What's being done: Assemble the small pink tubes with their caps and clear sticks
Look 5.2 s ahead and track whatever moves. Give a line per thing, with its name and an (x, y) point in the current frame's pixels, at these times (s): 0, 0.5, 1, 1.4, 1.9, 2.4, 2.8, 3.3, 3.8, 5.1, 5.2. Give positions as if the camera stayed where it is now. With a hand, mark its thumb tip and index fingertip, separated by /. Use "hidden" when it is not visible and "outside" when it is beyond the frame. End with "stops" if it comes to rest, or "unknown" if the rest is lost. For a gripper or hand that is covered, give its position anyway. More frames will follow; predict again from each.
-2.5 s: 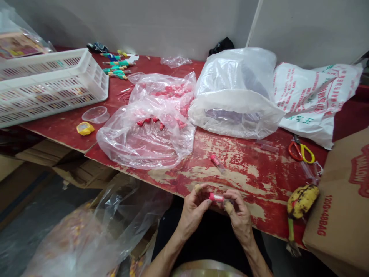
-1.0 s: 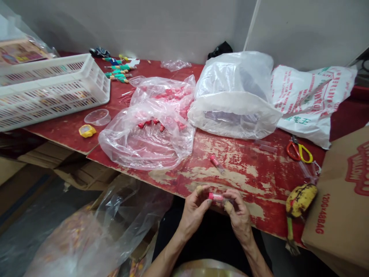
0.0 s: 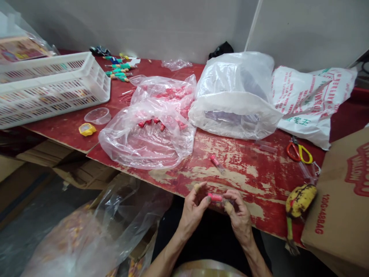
left hand: (211, 197)/(208, 184) (210, 195)/(207, 184) (211, 200)/(208, 186) (211, 198)/(210, 186) (212, 201)/(212, 193) (212, 199)/(212, 195) (212, 198)/(211, 193) (211, 199)/(210, 190) (212, 201)/(209, 187) stops

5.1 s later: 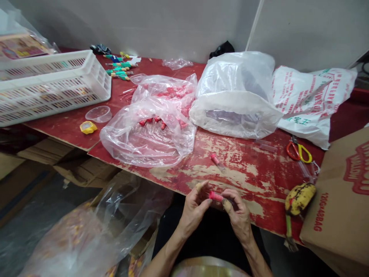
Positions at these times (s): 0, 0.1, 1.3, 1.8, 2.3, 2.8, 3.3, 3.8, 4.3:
small pink tube with clear casing: (216, 197) (216, 197) (216, 198) (215, 198) (216, 198) (215, 198) (226, 190) (231, 188) (222, 192)
left hand: (212, 197)/(209, 182) (211, 196)/(208, 183) (211, 198)/(207, 181) (211, 197)/(209, 182) (211, 195)/(209, 183) (211, 196)/(209, 183) (210, 186)/(210, 173) (212, 188)/(213, 175) (217, 185)/(217, 184)
right hand: (224, 200)/(222, 196) (224, 201)/(221, 196) (223, 201)/(221, 197) (224, 200)/(221, 197) (224, 201)/(221, 197) (224, 201)/(222, 197) (237, 194)/(233, 190) (242, 194)/(238, 188) (232, 200)/(229, 189)

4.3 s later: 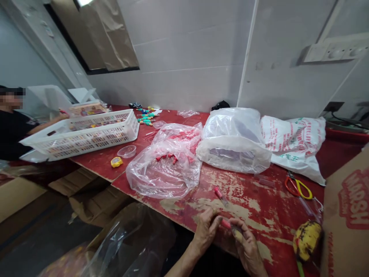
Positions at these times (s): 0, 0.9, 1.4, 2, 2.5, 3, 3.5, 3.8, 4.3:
small pink tube with clear casing: (226, 224) (220, 216) (220, 210) (219, 213) (221, 209) (220, 205) (219, 210) (218, 207) (217, 208)
left hand: (220, 216)/(221, 215) (217, 213)/(218, 213) (215, 203)/(216, 208) (213, 206)/(215, 209) (218, 209)/(217, 205) (218, 205)/(215, 203) (216, 202)/(213, 209) (215, 204)/(214, 206) (214, 207)/(215, 204)
right hand: (234, 231)/(232, 222) (222, 216)/(222, 212) (226, 210)/(225, 207) unknown

